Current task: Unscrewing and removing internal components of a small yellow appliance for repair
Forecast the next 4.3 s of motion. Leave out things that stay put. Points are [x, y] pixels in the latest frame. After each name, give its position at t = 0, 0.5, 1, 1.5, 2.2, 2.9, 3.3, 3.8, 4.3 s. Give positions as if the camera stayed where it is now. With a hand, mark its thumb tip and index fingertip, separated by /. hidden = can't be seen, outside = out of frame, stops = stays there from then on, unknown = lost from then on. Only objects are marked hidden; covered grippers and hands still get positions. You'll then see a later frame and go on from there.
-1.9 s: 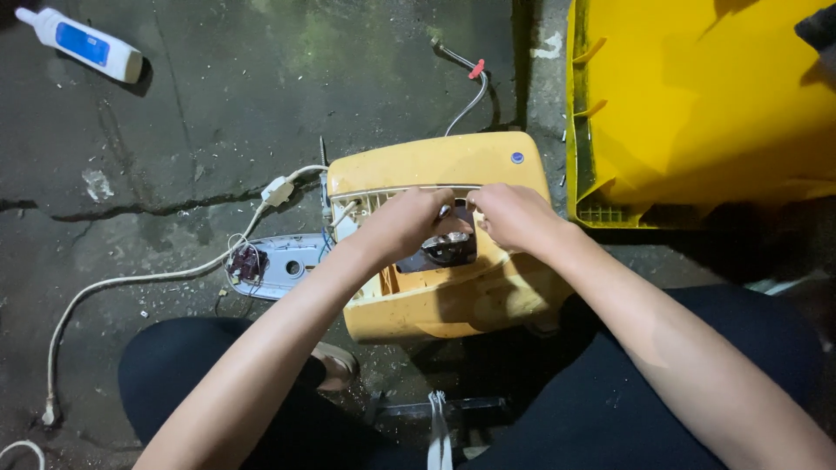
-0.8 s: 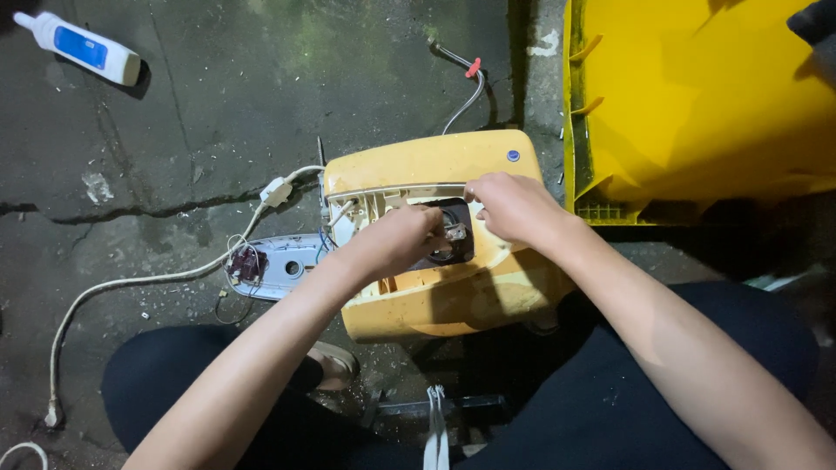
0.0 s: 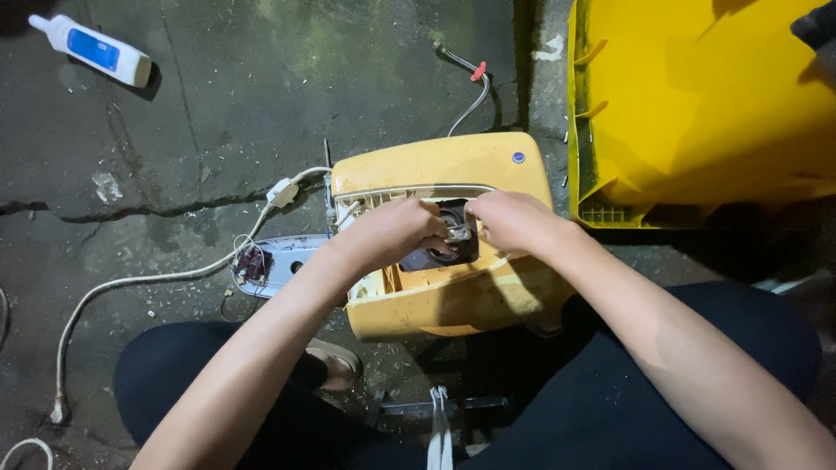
metal socket wrench: hidden [448, 218] [443, 222] [439, 227] [444, 223] [425, 217] [423, 212] [430, 212] [437, 211]
left hand: [444, 249]/[446, 242] [443, 224]/[434, 235] [445, 251]/[441, 252] [446, 233]/[443, 232] [436, 232]/[433, 241] [427, 212]/[428, 210] [414, 252]/[413, 240] [419, 246]/[419, 236] [424, 242]/[425, 231]
right hand: [481, 232]/[481, 223] [483, 237]/[478, 226] [484, 235]/[480, 223] [483, 234]/[478, 224] [466, 239]/[468, 228] [466, 238]/[469, 234] [465, 236]/[467, 227] [457, 226]/[457, 223] [451, 224]/[447, 222]

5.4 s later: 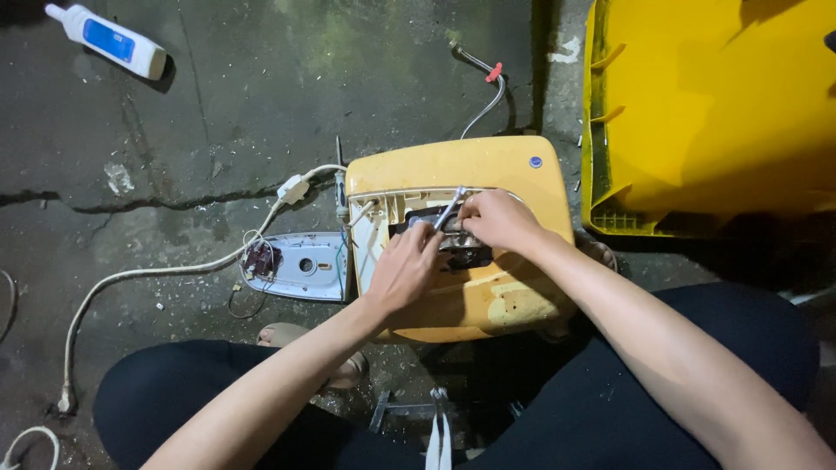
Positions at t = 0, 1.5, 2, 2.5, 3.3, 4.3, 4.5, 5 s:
metal socket wrench: [448, 210] [472, 233] [455, 229] [432, 217] hidden hidden hidden [431, 226]
left hand: [437, 250]/[439, 233] [448, 254]/[446, 251] [442, 246]/[441, 243] [425, 215]/[432, 207] [421, 244]/[420, 237] [424, 243]/[422, 237] [420, 239]/[419, 234] [462, 239]/[449, 221]
right hand: [466, 226]/[463, 223] [475, 252]/[477, 257] [476, 255]/[479, 254] [478, 238]/[478, 228] [477, 246]/[481, 237] [477, 240]/[479, 234] [477, 241]/[479, 234] [479, 222]/[475, 200]

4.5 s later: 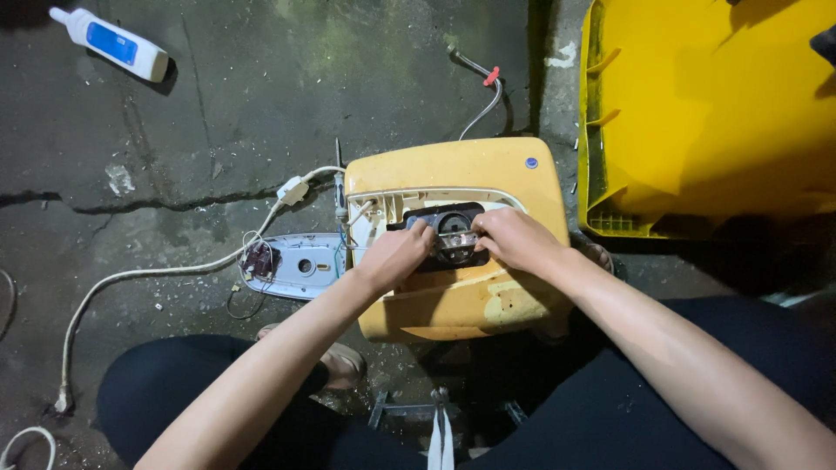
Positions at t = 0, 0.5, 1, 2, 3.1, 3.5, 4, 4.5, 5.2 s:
metal socket wrench: hidden [432, 228] [445, 213] [465, 215] [461, 207] [473, 211] [481, 228] [469, 208] [475, 221]
left hand: [420, 241]/[419, 236] [462, 241]/[450, 223] [472, 220]/[473, 198] [469, 220]/[477, 204] [469, 217]/[460, 220] [467, 223]/[466, 228] [480, 237]/[481, 244] [475, 218]/[470, 213] [465, 229]/[469, 232]
right hand: [477, 243]/[479, 236] [479, 224]/[475, 202] [468, 240]/[469, 234] [492, 215]/[469, 207] [493, 194]/[479, 196] [485, 201]/[478, 199] [489, 202]/[487, 200] [489, 207]/[484, 206] [489, 208]/[480, 204]

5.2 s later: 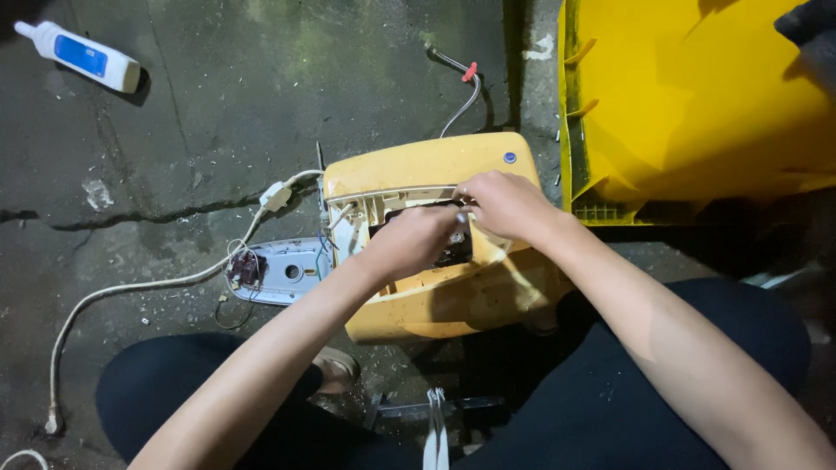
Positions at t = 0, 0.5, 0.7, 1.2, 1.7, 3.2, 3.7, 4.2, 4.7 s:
metal socket wrench: [460, 219] [438, 187] [433, 195] [457, 215] [445, 205] [440, 209] [459, 231] [444, 211] [460, 229]
left hand: [450, 228]/[454, 231] [449, 206]/[455, 205] [449, 204]/[451, 198] [453, 225]/[456, 224] [451, 220]/[461, 219] [446, 214]/[447, 215] [449, 250]/[461, 264] [451, 221]/[452, 216] [452, 234]/[458, 241]

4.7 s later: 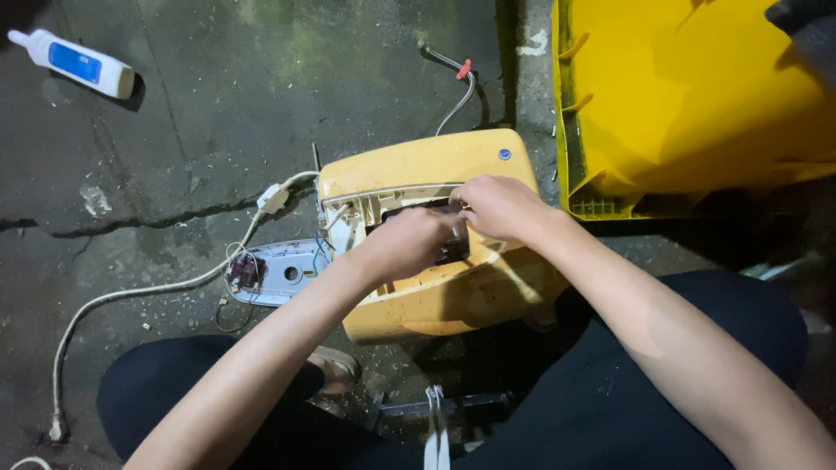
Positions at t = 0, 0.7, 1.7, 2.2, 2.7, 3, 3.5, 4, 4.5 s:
metal socket wrench: [455, 228] [440, 216] [441, 216] [451, 221] [437, 209] [438, 213] [452, 246] [438, 214] [445, 241]
left hand: [446, 233]/[453, 240] [441, 225]/[445, 219] [446, 228]/[450, 223] [450, 226]/[451, 228] [446, 227]/[449, 228] [448, 226]/[448, 224] [445, 248]/[455, 259] [443, 227]/[446, 221] [442, 246]/[455, 255]

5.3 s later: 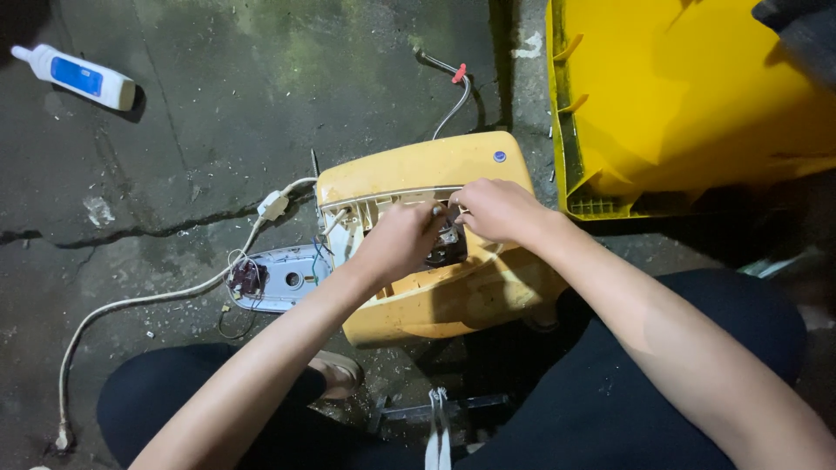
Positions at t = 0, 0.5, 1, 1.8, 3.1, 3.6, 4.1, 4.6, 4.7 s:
metal socket wrench: [436, 214] [439, 229] [426, 213] [423, 207] [431, 207] [445, 216] [446, 235] [441, 213] [442, 210]
left hand: [441, 219]/[437, 225] [440, 241]/[444, 244] [435, 221]/[439, 213] [432, 216]/[444, 209] [441, 218]/[451, 210] [447, 225]/[448, 223] [444, 242]/[461, 247] [447, 218]/[452, 213] [445, 218]/[449, 212]

